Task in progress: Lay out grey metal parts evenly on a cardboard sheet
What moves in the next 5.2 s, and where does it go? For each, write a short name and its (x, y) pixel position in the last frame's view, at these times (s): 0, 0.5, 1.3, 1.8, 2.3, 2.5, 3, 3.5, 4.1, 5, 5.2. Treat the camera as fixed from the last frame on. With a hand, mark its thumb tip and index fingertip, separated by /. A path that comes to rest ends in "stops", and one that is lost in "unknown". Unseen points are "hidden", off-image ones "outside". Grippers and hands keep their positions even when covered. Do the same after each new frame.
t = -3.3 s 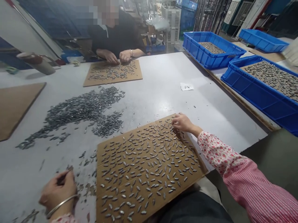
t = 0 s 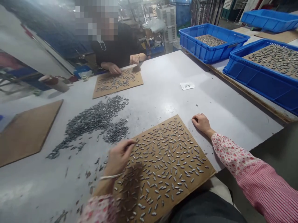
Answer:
handful of small grey metal parts: hidden hidden hidden (81, 210) (84, 209) (84, 209) (85, 209) (86, 209) stops
right hand: (193, 120)/(193, 121) (192, 120)/(191, 122) (192, 120)/(192, 122) (183, 128)/(184, 128) (180, 130)/(181, 132) (180, 130)/(182, 132) (180, 130)/(181, 132) (163, 140)/(164, 141) (159, 140)/(162, 141) (162, 148)/(164, 147) (161, 149)/(163, 148)

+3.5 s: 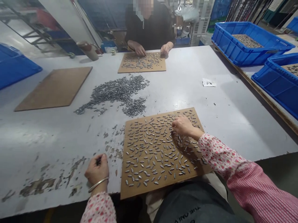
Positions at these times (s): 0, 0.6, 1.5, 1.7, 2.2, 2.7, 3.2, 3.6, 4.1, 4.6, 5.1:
left hand: (104, 156)/(104, 155) (105, 156)/(104, 155) (105, 155)/(104, 154) (105, 155)/(104, 154) (105, 155)/(104, 154) (105, 156)/(104, 154) (105, 155)/(104, 154) (105, 155)/(104, 154) (105, 155)/(104, 154) (104, 156)/(105, 155) (110, 154)/(112, 153)
right hand: (174, 126)/(175, 128) (171, 125)/(172, 126) (172, 133)/(173, 133) (170, 133)/(172, 133) (174, 129)/(175, 129) (171, 132)/(173, 132) (171, 135)/(173, 135) (173, 138)/(175, 139) (170, 136)/(172, 137) (168, 137)/(171, 138) (164, 142)/(166, 142)

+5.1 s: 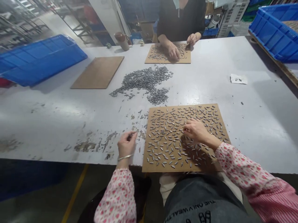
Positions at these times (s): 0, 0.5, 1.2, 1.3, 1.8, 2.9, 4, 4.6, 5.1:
left hand: (135, 132)/(136, 132) (160, 130)/(161, 130) (158, 130)/(158, 130) (155, 128)/(155, 128) (153, 121)/(154, 121) (169, 113)/(168, 113) (168, 111)/(167, 112) (178, 122)/(177, 123) (182, 119)/(180, 121)
right hand: (183, 131)/(184, 132) (234, 120)/(235, 123) (238, 126)/(237, 127) (237, 126)/(237, 127) (237, 127)/(237, 127) (236, 125)/(235, 126) stops

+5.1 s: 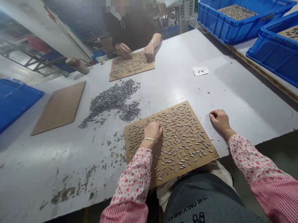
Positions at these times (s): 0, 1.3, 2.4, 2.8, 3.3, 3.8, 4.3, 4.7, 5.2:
left hand: (161, 127)/(160, 129) (148, 117)/(150, 119) (155, 129)/(156, 130) (159, 133)/(159, 134) (162, 131)/(161, 133) (163, 125)/(163, 126) (163, 124)/(163, 125) (166, 122)/(166, 123) (168, 121)/(168, 123)

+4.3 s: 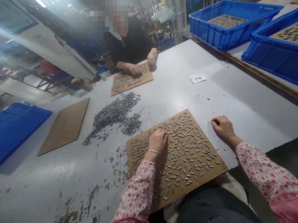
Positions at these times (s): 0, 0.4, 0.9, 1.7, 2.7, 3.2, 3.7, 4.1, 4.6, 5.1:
left hand: (166, 135)/(166, 136) (168, 132)/(169, 133) (171, 131)/(171, 133) (173, 136)/(172, 138) (174, 130)/(174, 131) (174, 133)/(174, 134) (178, 140)/(177, 141) (178, 139)/(177, 140) (177, 138)/(177, 138) (178, 135)/(177, 137)

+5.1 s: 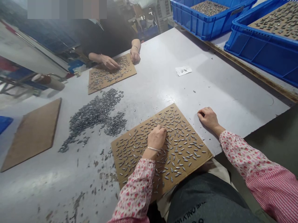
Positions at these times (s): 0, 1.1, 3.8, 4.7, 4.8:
right hand: (199, 113)/(198, 115) (199, 114)/(198, 115) (201, 129)/(201, 129) (180, 157)/(183, 157) (181, 157)/(183, 157)

